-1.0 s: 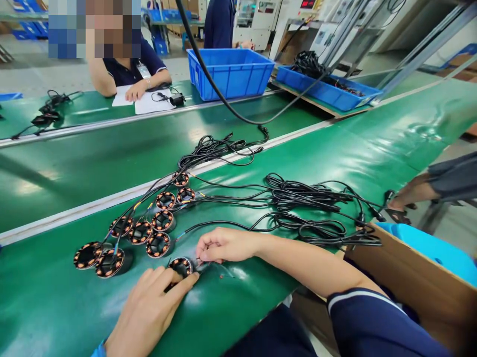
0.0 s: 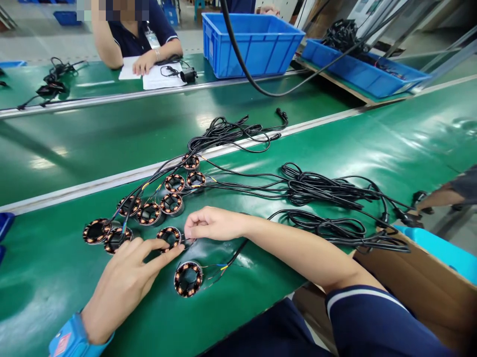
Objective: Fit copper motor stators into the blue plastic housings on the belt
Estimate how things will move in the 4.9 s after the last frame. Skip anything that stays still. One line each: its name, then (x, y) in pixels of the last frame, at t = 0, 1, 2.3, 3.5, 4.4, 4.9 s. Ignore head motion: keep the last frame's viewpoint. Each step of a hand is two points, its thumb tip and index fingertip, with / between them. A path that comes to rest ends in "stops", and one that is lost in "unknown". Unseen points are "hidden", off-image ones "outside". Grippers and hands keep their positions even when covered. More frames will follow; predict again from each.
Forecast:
copper motor stator: (169, 240) (168, 264) stops
copper motor stator: (171, 204) (175, 207) (165, 235) stops
copper motor stator: (174, 183) (174, 183) (174, 183) (175, 209) (173, 213) (173, 213)
copper motor stator: (196, 179) (196, 179) (196, 179) (196, 179) (196, 179) (193, 189)
left hand: (160, 259)/(180, 249) (177, 217)/(179, 208) (158, 216)/(151, 209) unknown
right hand: (185, 237)/(187, 241) (201, 194)/(193, 194) (203, 184)/(196, 184) (193, 199)/(195, 204) (220, 169)/(216, 176) (212, 178)/(211, 183)

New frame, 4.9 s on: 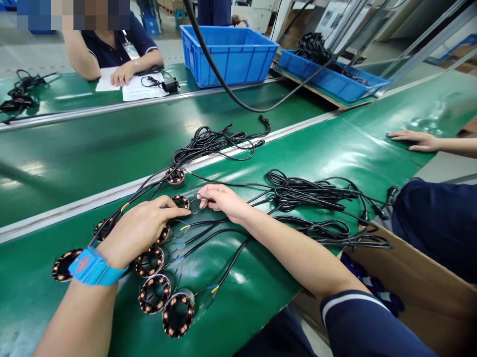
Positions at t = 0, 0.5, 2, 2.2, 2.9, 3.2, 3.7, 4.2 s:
copper motor stator: (178, 313) (178, 313) (178, 313) (178, 313) (178, 313) (186, 312) (226, 263) (323, 185)
copper motor stator: (154, 294) (154, 294) (154, 294) (154, 294) (154, 294) (154, 294) (241, 227) (299, 182)
copper motor stator: (150, 261) (150, 261) (150, 261) (150, 261) (150, 261) (150, 261) (203, 205) hidden
copper motor stator: (180, 205) (173, 211) (173, 211) (173, 211) (173, 211) (173, 211) (229, 202) hidden
copper motor stator: (176, 178) (175, 177) (180, 192) (179, 193) (179, 193) (179, 193) (212, 186) hidden
copper motor stator: (69, 265) (69, 265) (69, 265) (67, 268) (61, 277) (82, 261) stops
copper motor stator: hidden (92, 278) (92, 278) (92, 278) (92, 280) (109, 263) stops
large bundle of black cables: (312, 205) (312, 205) (312, 205) (312, 205) (303, 202) (330, 196) (386, 191) hidden
left hand: (160, 219)/(190, 213) (177, 188)/(179, 180) (176, 194)/(181, 189) (151, 188)/(150, 170) (65, 302)/(32, 290) (177, 321)/(119, 273) (235, 262)/(225, 218) (321, 232)/(325, 178)
right hand: (199, 193)/(198, 198) (193, 163)/(190, 167) (219, 186)/(216, 170) (296, 250)/(288, 186) (318, 217)/(301, 186) (347, 212)/(334, 179) (409, 212)/(409, 172) unknown

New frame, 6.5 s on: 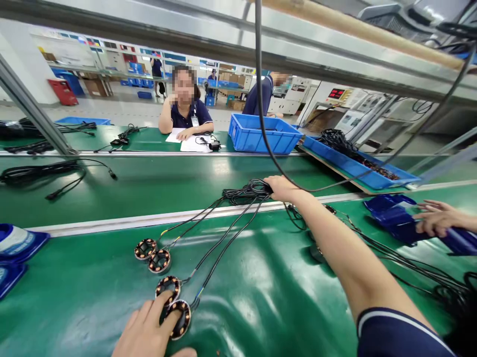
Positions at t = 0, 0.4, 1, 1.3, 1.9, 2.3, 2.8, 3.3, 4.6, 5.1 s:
copper motor stator: (159, 261) (163, 258) (192, 258) (202, 262) stops
copper motor stator: (145, 249) (148, 248) (194, 237) (200, 239) (200, 239) (200, 239) (200, 239) (200, 239) (203, 238) (201, 243)
copper motor stator: (139, 283) (170, 290) (184, 282) (194, 285) (194, 285) (194, 285) (192, 291) (190, 298) stops
copper motor stator: (146, 309) (181, 317) (188, 318) (181, 314) (183, 320) (178, 330) stops
small bundle of black cables: (252, 191) (247, 199) (403, 264) (342, 291) stops
right hand: (272, 196)/(266, 189) (261, 203)/(259, 199) (443, 301)/(451, 281) (317, 310)/(306, 279) (213, 301)/(211, 314) (230, 281)/(220, 281) (210, 288)/(212, 292) (229, 258)/(223, 258) (210, 241)/(210, 246) (213, 235)/(213, 240)

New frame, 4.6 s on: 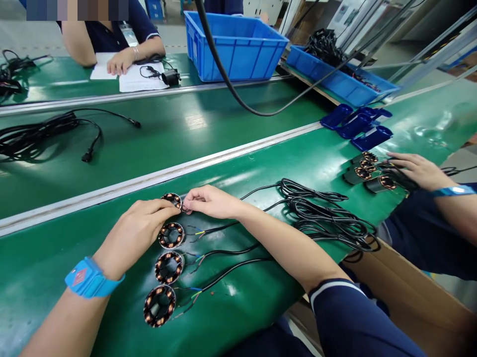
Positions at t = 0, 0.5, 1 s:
left hand: (169, 217)/(180, 211) (160, 223)/(183, 220) (162, 225)/(181, 221)

